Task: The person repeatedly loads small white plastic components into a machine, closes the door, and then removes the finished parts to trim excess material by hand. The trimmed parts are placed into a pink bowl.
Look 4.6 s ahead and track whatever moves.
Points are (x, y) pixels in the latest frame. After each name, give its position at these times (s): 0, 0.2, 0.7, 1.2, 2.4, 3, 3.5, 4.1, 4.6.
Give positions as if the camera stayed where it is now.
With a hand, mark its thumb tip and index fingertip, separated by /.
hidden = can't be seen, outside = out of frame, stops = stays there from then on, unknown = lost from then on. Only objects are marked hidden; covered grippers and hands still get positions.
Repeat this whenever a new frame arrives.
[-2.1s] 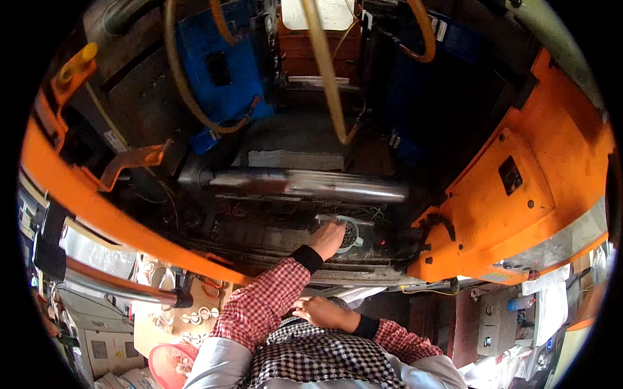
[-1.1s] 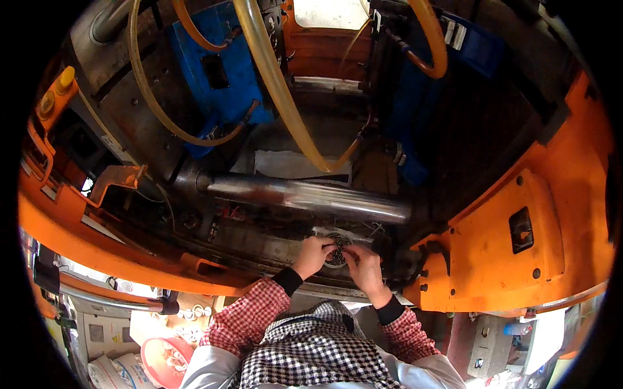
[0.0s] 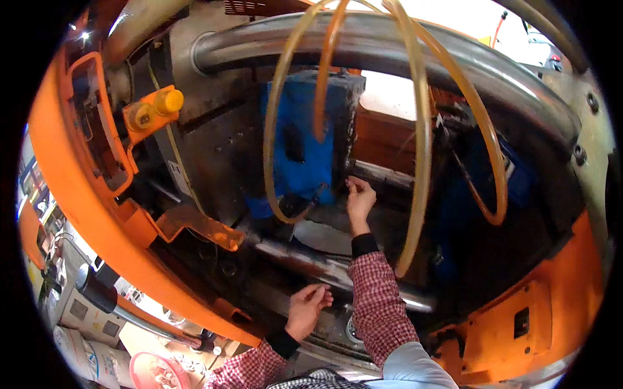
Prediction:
small metal inserts: (324, 290) (330, 290) (325, 290) (317, 284) (319, 293) (316, 292) (305, 283) (307, 277) hidden
left hand: (321, 289)/(328, 287) (327, 288)/(333, 286) (324, 289)/(330, 286) (316, 283)/(322, 285) (318, 290)/(331, 292) (316, 290)/(329, 291) (304, 282)/(317, 294) (305, 276)/(324, 285) (320, 306)/(328, 300)
right hand: (352, 183)/(353, 179) (362, 168)/(367, 162) (352, 166)/(361, 160) (340, 184)/(348, 166) (354, 149)/(356, 148) (352, 151)/(355, 148) (330, 209)/(328, 205) (323, 266)/(321, 263) (356, 134)/(358, 134)

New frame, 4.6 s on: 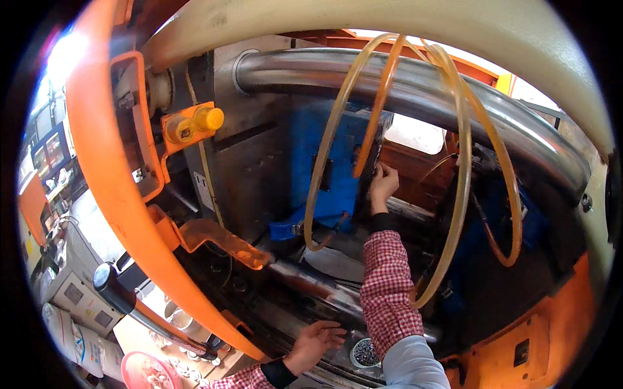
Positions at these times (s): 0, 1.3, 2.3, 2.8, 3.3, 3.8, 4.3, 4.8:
orange sliding machine door: (117, 199) (117, 199) (117, 199) (117, 199) (156, 158) (300, 253) (327, 381) (152, 265)
left hand: (329, 330)/(338, 325) (324, 310)/(341, 314) (327, 336)/(333, 344) (328, 378)/(326, 367) (211, 329)/(211, 335) outside outside outside
right hand: (380, 166)/(381, 165) (355, 280)/(354, 274) (385, 146)/(387, 146) (384, 165)/(387, 148) (307, 382)/(308, 378) outside outside outside/(227, 387)

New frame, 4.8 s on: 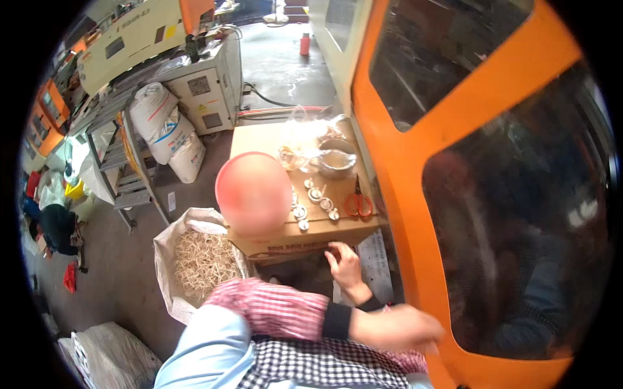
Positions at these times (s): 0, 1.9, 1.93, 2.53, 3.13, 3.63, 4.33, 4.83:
white plastic runner with discs: (299, 211) (236, 195) (231, 193) (233, 189) (238, 185) (234, 188) (227, 190) (232, 191)
left hand: (420, 351)/(432, 339) (239, 201)/(240, 198) (236, 196)/(237, 196) (237, 196)/(243, 196) (237, 197)/(237, 192) (226, 201)/(224, 192) (225, 196)/(229, 193) (228, 195)/(228, 194)
right hand: (327, 254)/(332, 245) (251, 186)/(252, 185) (249, 183)/(249, 178) (245, 199)/(238, 191) (253, 173)/(246, 161) (244, 184)/(236, 175) (239, 197)/(235, 183) (251, 180)/(258, 189)

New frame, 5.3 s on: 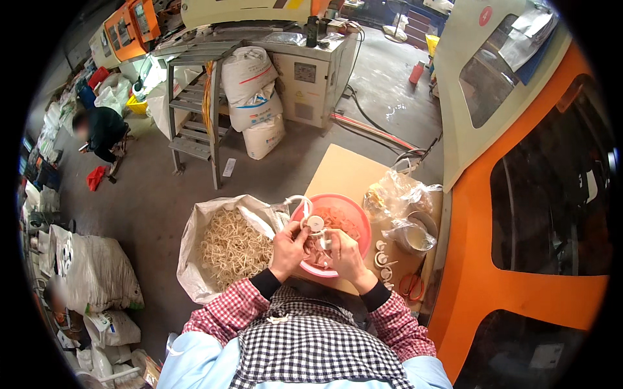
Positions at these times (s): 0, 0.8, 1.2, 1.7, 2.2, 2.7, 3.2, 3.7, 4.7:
white plastic runner with discs: (308, 220) (325, 242) (230, 234) hidden hidden hidden hidden hidden hidden
white plastic runner with discs: (384, 265) hidden hidden (397, 263) (355, 226) (330, 219) (324, 219) (320, 216) (329, 221)
left hand: (308, 230)/(311, 230) (308, 251)/(311, 241) (235, 248)/(232, 242) (282, 242)/(283, 241) (333, 236)/(338, 238) (317, 232)/(319, 229) (316, 234)/(318, 230) (310, 227)/(312, 224) (317, 237)/(319, 234)
right hand: (327, 238)/(328, 232) (328, 243)/(323, 243) (332, 230)/(336, 226) (403, 262)/(403, 263) (364, 237)/(365, 225) (336, 254)/(340, 236) (338, 239)/(338, 235) (335, 227)/(337, 224) (328, 237)/(324, 226)

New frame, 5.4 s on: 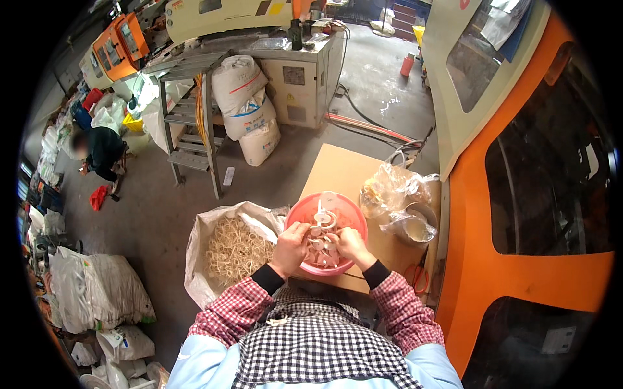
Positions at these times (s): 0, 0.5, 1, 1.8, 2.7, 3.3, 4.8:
orange sliding machine door: (533, 245) (533, 245) (533, 245) (533, 245) (533, 245) (533, 245) (542, 302)
white plastic runner with discs: (323, 220) (316, 229) (310, 228) (318, 253) (290, 246) hidden hidden
left hand: (310, 235)/(310, 227) (303, 232)/(305, 237) (307, 238)/(305, 238) (296, 265)/(300, 257) (266, 249)/(273, 240) (338, 287)/(346, 284) (483, 346)/(485, 332)
right hand: (330, 237)/(336, 239) (334, 231)/(326, 209) (332, 227)/(329, 237) (322, 266)/(310, 254) (318, 235)/(314, 245) unknown

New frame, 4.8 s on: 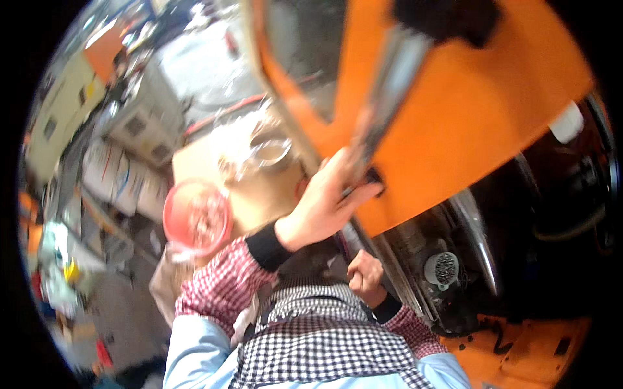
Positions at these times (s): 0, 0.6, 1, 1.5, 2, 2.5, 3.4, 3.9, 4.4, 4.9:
orange sliding machine door: (409, 97) (344, 60) stops
white plastic runner with discs: hidden hidden hidden (362, 245) (302, 289) (290, 280) (252, 198) (249, 200) (249, 200) (244, 199)
white plastic runner with discs: hidden hidden hidden hidden hidden hidden (295, 245) (278, 198) (268, 190) (278, 190)
left hand: (375, 194)/(360, 179) (279, 311)/(278, 309) (280, 323)/(280, 322) (285, 310)/(285, 308) (302, 302)/(304, 302) (293, 290)/(292, 290) (260, 206)/(256, 212) (270, 246)/(262, 241) (270, 215)/(259, 197) (263, 204)/(260, 204)
right hand: (358, 267)/(356, 272) (369, 280)/(368, 278) (365, 273)/(367, 273) (361, 257)/(360, 254) (330, 281)/(328, 277) (367, 276)/(369, 277) (312, 235)/(310, 232) (280, 187)/(279, 185) (292, 231)/(290, 227) (275, 217)/(277, 206)

